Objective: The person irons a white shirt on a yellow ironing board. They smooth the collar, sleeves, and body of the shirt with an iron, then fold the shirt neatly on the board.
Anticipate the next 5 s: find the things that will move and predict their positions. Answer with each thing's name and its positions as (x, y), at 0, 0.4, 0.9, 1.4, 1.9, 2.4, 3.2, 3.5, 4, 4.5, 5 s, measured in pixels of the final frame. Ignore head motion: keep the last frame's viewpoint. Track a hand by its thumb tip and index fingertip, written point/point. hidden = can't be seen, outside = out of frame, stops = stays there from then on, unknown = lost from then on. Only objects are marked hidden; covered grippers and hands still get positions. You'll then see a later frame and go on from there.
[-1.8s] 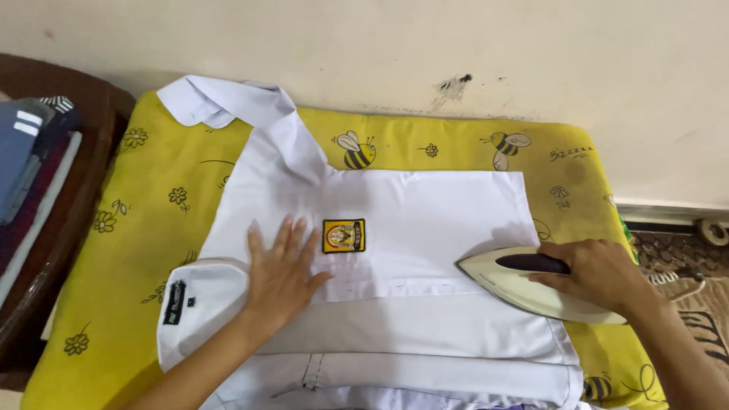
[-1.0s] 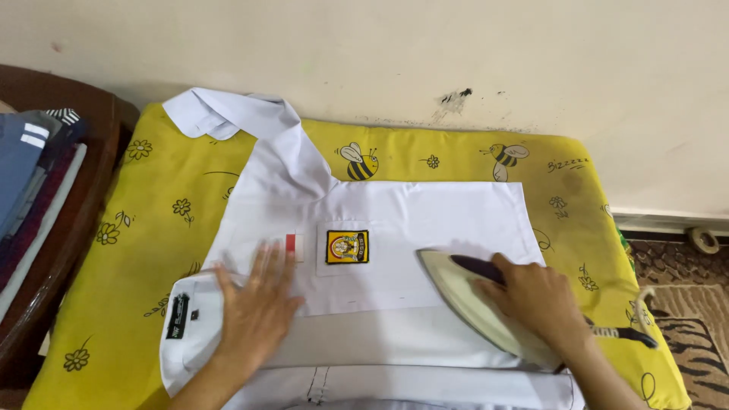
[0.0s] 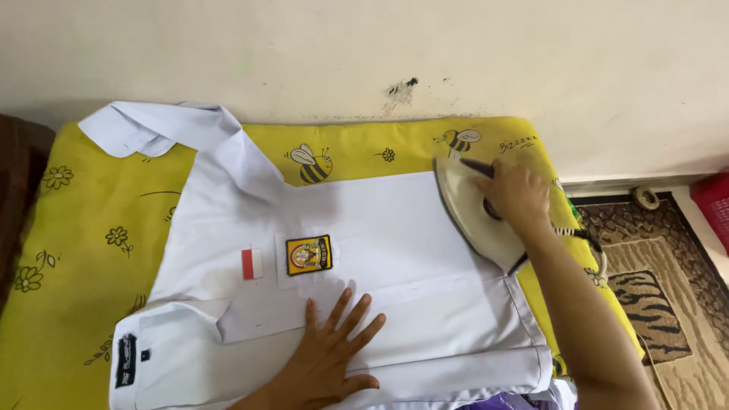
cream and purple clothes iron: (484, 213) (479, 258) (301, 246) (246, 265) (497, 295) (337, 313) (337, 188) (440, 220) (501, 270) (320, 303) (467, 244)
left hand: (380, 385)/(383, 318) (311, 333)/(299, 284) (185, 323)/(186, 289) (179, 323)/(159, 292) (178, 328)/(156, 282) (174, 328)/(151, 281) (177, 329)/(149, 279) (176, 331)/(148, 280) (175, 330)/(145, 281) (172, 329)/(145, 276) (171, 333)/(137, 278)
right hand: (473, 181)/(497, 177) (463, 241)/(486, 229) (284, 241)/(298, 218) (222, 263)/(226, 237) (486, 288)/(502, 270) (330, 316)/(346, 289) (320, 169)/(341, 155) (430, 188)/(450, 185) (490, 260)/(504, 242) (313, 314)/(318, 287) (452, 217)/(475, 209)

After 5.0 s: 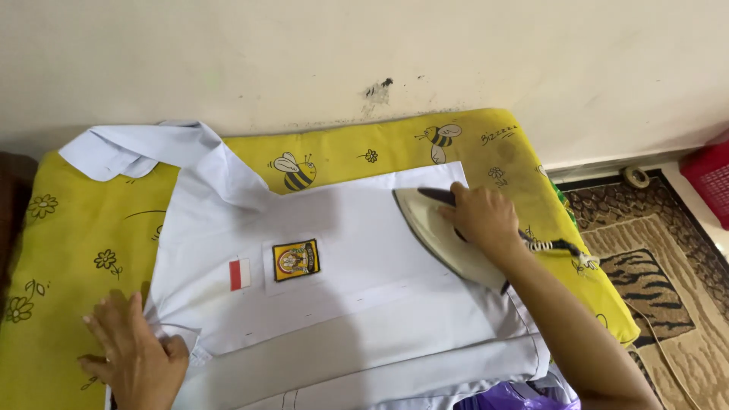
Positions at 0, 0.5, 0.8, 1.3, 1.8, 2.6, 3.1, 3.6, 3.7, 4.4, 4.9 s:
cream and purple clothes iron: (453, 233) (521, 203) (524, 168) (530, 169) stops
white uniform shirt with badges: (319, 310) (319, 310) (322, 310) (324, 305) (314, 251) (319, 264) (320, 250) stops
left hand: (170, 346)/(132, 295) (172, 347)/(134, 295) (169, 332)/(146, 279) (199, 207)/(189, 202) (183, 158)/(174, 145) (153, 370)/(193, 345) (177, 296)/(169, 291) (208, 280)/(202, 268) (210, 284)/(207, 278) (205, 255)/(206, 255) (205, 256)/(208, 253)
right hand: (438, 209)/(460, 199) (501, 174)/(526, 169) (519, 144)/(541, 134) (444, 177)/(447, 166) (437, 119)/(445, 119) (521, 292)/(516, 292) (483, 219)/(493, 211) (320, 238)/(320, 233) (246, 257)/(256, 252) (223, 252)/(226, 246) (220, 254)/(223, 250)

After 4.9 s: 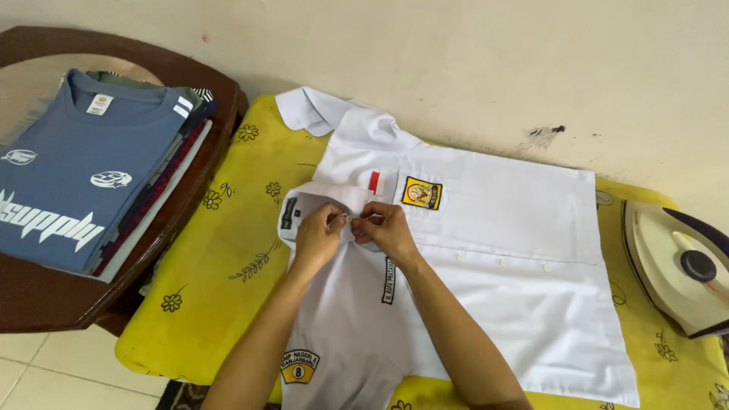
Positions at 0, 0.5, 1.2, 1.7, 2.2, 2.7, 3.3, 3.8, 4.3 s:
left hand: (342, 219)/(344, 218) (347, 220)/(345, 213) (350, 219)/(344, 215) (330, 226)/(325, 224) (326, 236)/(313, 228) (334, 235)/(337, 214) (349, 230)/(348, 227) (373, 233)/(376, 233) (371, 220)/(370, 224)
right hand: (354, 223)/(357, 220) (349, 227)/(361, 222) (359, 223)/(365, 223) (402, 233)/(401, 214) (597, 280)/(604, 287) (598, 280)/(594, 267) (593, 284)/(593, 278) (449, 254)/(446, 250) (380, 234)/(381, 237)

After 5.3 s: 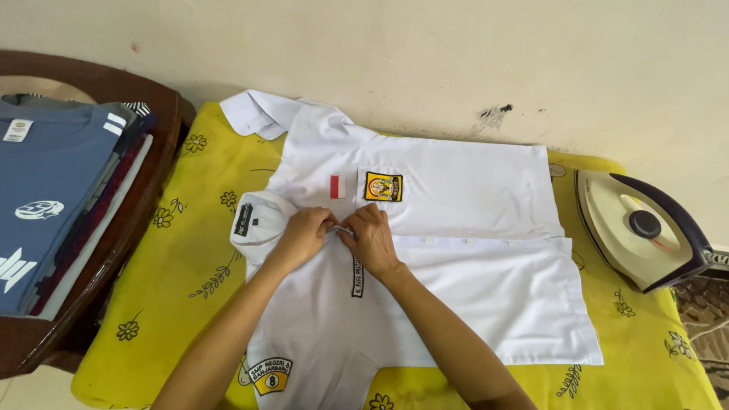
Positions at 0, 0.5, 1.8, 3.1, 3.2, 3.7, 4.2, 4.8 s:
left hand: (332, 223)/(334, 226) (331, 232)/(332, 235) (337, 223)/(334, 223) (335, 237)/(333, 229) (336, 237)/(336, 231) (339, 240)/(337, 213) (379, 227)/(380, 229) (384, 224)/(383, 224)
right hand: (340, 232)/(343, 227) (341, 230)/(342, 228) (338, 226)/(341, 231) (428, 229)/(426, 223) (507, 231)/(516, 218) (550, 233)/(554, 232) (383, 241)/(387, 239) (389, 236)/(391, 241)

